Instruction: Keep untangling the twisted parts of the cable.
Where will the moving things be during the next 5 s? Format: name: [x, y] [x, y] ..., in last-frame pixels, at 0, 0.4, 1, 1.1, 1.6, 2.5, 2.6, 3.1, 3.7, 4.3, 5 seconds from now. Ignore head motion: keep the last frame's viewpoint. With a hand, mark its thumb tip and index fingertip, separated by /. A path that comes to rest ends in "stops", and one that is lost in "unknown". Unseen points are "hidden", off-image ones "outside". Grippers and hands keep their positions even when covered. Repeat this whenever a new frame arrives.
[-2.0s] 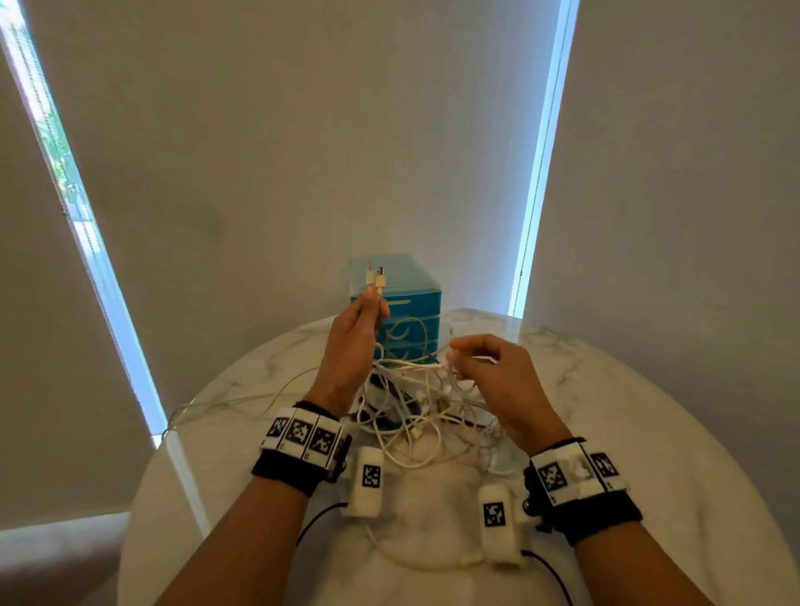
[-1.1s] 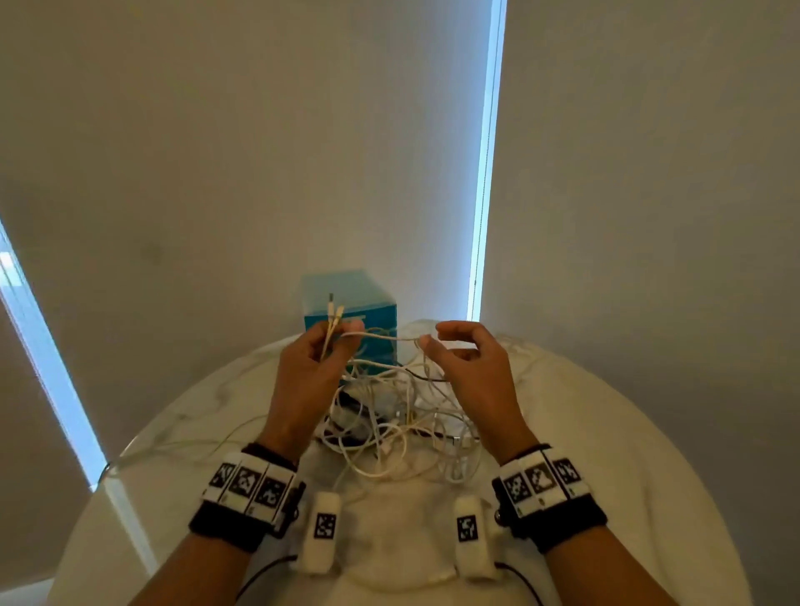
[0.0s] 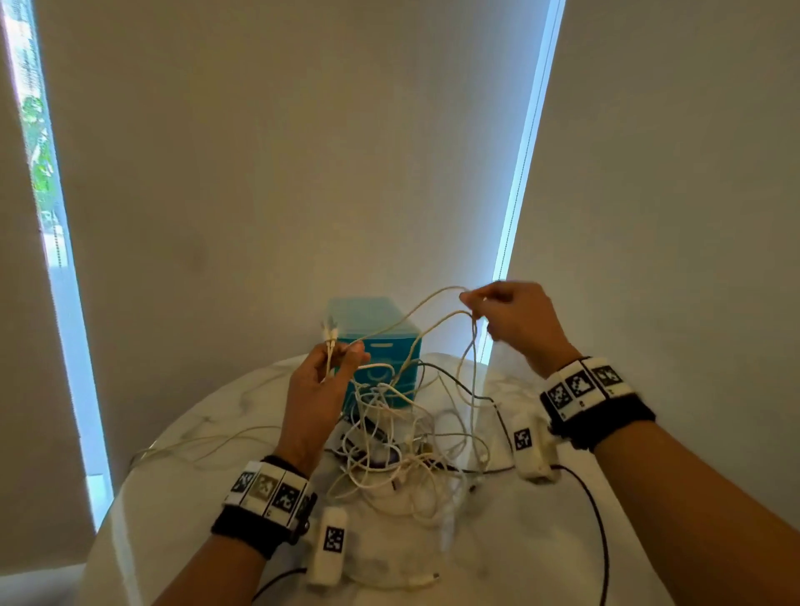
tangled bundle of mostly white cables: [398, 425] [392, 433] [376, 435] [375, 441] [395, 445] [375, 444] [372, 446] [398, 447] [374, 463] [383, 454] [382, 439]
left hand: [351, 347]/[355, 353] [370, 357]/[363, 355] [292, 338]/[337, 341] [293, 339]/[335, 340] [350, 343]/[375, 354] [343, 347]/[345, 343] [347, 345]/[353, 344] [366, 354]/[369, 347] [388, 381]/[395, 363] [385, 384]/[391, 368] [368, 360]/[366, 358]
right hand: [467, 289]/[471, 296] [440, 283]/[445, 278] [408, 413]/[409, 408] [402, 423]/[400, 416] [468, 362]/[461, 351] [412, 419]/[409, 407] [396, 428]/[391, 413] [524, 364]/[514, 363] [378, 394]/[369, 433] [410, 387]/[401, 395] [465, 373]/[487, 351]

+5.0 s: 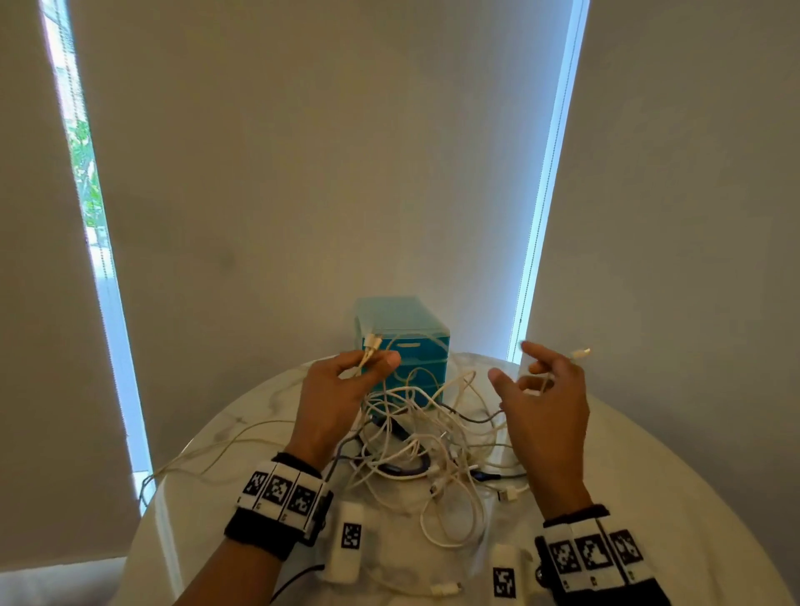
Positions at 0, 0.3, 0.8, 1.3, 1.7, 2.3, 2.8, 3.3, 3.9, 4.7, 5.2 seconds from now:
tangled bundle of mostly white cables: [412, 437] [391, 436] [424, 439] [438, 451] [425, 447] [398, 476] [406, 446] [397, 447] [383, 441] [407, 460] [404, 445]
left hand: [394, 356]/[392, 354] [394, 351]/[390, 344] [419, 391]/[420, 398] [433, 394]/[435, 403] [366, 342]/[364, 333] [394, 362]/[393, 366] [345, 330]/[345, 317] [257, 318]/[294, 330] [309, 323]/[332, 325] [411, 366]/[423, 364] [341, 328]/[363, 338]
right hand: [498, 367]/[522, 344] [409, 403]/[407, 389] [525, 349]/[506, 340] [509, 349]/[485, 329] [547, 373]/[529, 362] [342, 431]/[377, 458] [506, 289]/[494, 287] [569, 255]/[565, 241] [393, 349]/[401, 338] [403, 387]/[398, 387] [427, 401]/[423, 383]

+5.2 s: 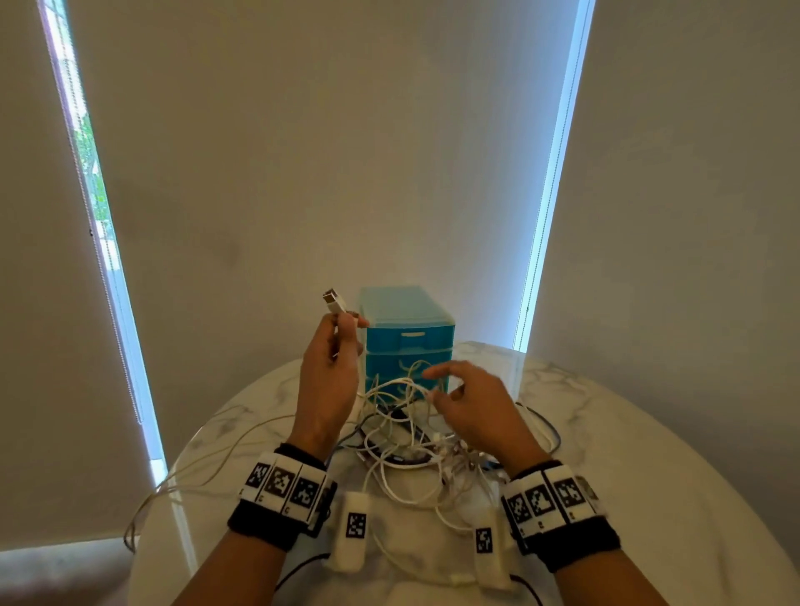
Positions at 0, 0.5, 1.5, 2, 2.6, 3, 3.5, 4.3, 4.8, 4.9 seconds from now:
tangled bundle of mostly white cables: [406, 431] [433, 433] [415, 426] [405, 423] [428, 430] [407, 417] [409, 420] [419, 429] [417, 435] [415, 440]
left hand: [343, 315]/[365, 326] [416, 365]/[416, 377] [340, 316]/[352, 305] [322, 315]/[332, 305] [446, 374]/[448, 371] [341, 313]/[348, 306] [387, 327]/[393, 333] [406, 337]/[406, 346] [405, 345]/[429, 346] [414, 350]/[436, 347]
right hand: [430, 388]/[426, 370] [553, 346]/[537, 349] [464, 387]/[472, 397] [432, 445]/[440, 462] [489, 350]/[470, 347] [470, 421]/[455, 410] [447, 377]/[444, 366] [515, 330]/[477, 369] [450, 369]/[432, 355] [437, 370]/[424, 366]

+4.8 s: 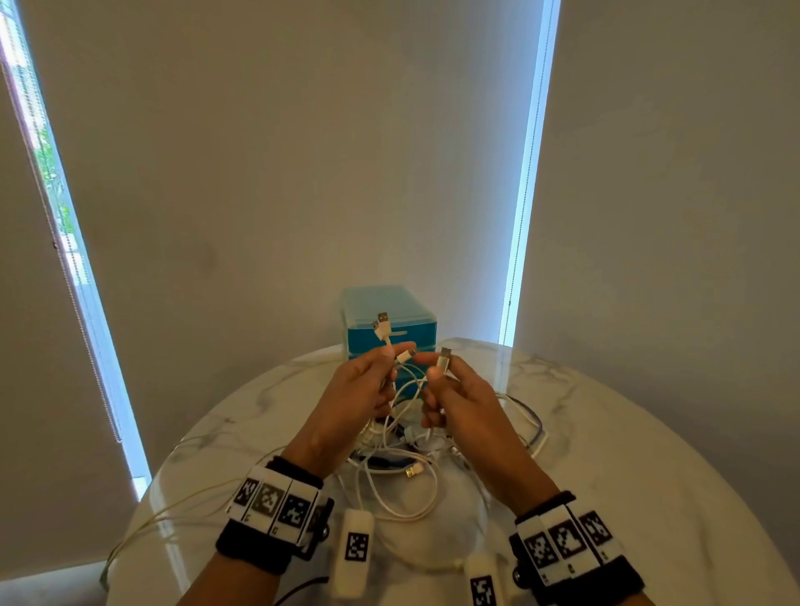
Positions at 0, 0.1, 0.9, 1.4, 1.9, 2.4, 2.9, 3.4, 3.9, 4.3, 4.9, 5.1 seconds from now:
tangled bundle of mostly white cables: [402, 437] [401, 442] [426, 445] [425, 446] [422, 428] [421, 431] [412, 429] [450, 434] [447, 433] [420, 426] [433, 431] [432, 433]
left hand: [386, 347]/[411, 346] [396, 351]/[418, 347] [446, 399]/[462, 390] [448, 387]/[464, 390] [479, 328]/[491, 323] [458, 354]/[438, 354] [468, 299]/[458, 290] [550, 332]/[556, 316] [471, 365]/[466, 370] [427, 253]/[423, 263] [506, 318]/[504, 296] [441, 400]/[436, 397]
right hand: [433, 368]/[414, 355] [419, 370]/[406, 366] [463, 350]/[436, 362] [530, 327]/[520, 363] [486, 360]/[503, 353] [511, 337]/[486, 341] [455, 352]/[458, 364] [486, 351]/[473, 367] [520, 337]/[492, 333] [446, 390]/[449, 413] [522, 347]/[502, 356] [552, 349]/[525, 343]

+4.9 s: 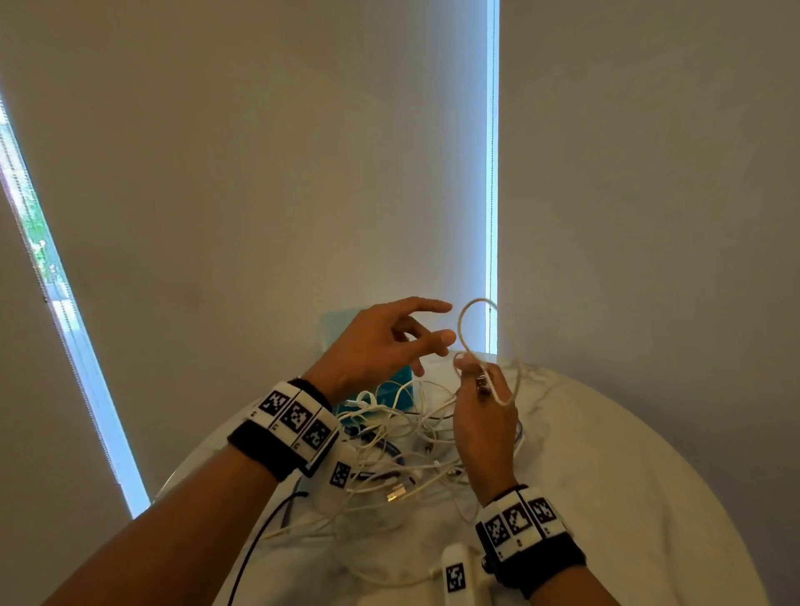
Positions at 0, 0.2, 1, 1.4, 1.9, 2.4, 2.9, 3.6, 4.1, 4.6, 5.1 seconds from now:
tangled bundle of mostly white cables: [398, 444] [398, 446] [390, 441] [365, 442] [332, 459] [349, 444] [346, 446] [362, 449] [377, 434] [399, 429] [372, 439]
left hand: [448, 333]/[449, 312] [406, 413]/[404, 411] [342, 294]/[352, 302] [209, 279]/[201, 303] [372, 413]/[372, 367] [253, 364]/[224, 427] [302, 362]/[297, 377] [339, 339]/[349, 380] [336, 357]/[359, 388] [346, 379]/[370, 389] [352, 370]/[367, 373]
right hand: [474, 357]/[458, 367] [501, 356]/[477, 353] [456, 365]/[467, 367] [492, 325]/[502, 344] [372, 300]/[390, 345] [410, 325]/[432, 359] [405, 343]/[413, 380] [384, 379]/[386, 394] [414, 402]/[415, 409] [448, 373]/[438, 371] [384, 394]/[379, 415]

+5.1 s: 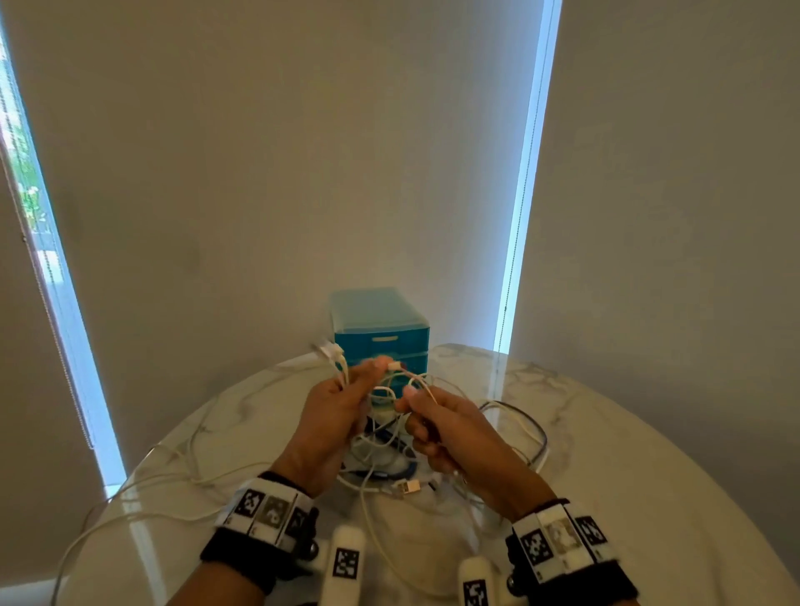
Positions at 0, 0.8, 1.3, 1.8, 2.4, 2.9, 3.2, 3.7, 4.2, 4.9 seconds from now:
tangled bundle of mostly white cables: [390, 440] [397, 430] [408, 431] [395, 445] [396, 430] [400, 436] [396, 431] [387, 430] [379, 427] [388, 422]
left hand: [374, 358]/[389, 363] [335, 361]/[334, 370] [316, 344]/[336, 368] [385, 358]/[394, 398] [251, 344]/[244, 351] [270, 349]/[288, 355] [300, 339]/[314, 360] [355, 340]/[372, 362] [301, 322]/[322, 340] [257, 325]/[279, 329]
right hand: [409, 389]/[400, 413] [521, 350]/[497, 330] [565, 347]/[549, 352] [400, 383]/[385, 410] [495, 372]/[504, 423] [524, 364]/[511, 363] [489, 372]/[481, 372] [414, 407]/[414, 396] [422, 429]/[427, 378] [461, 375]/[465, 408]

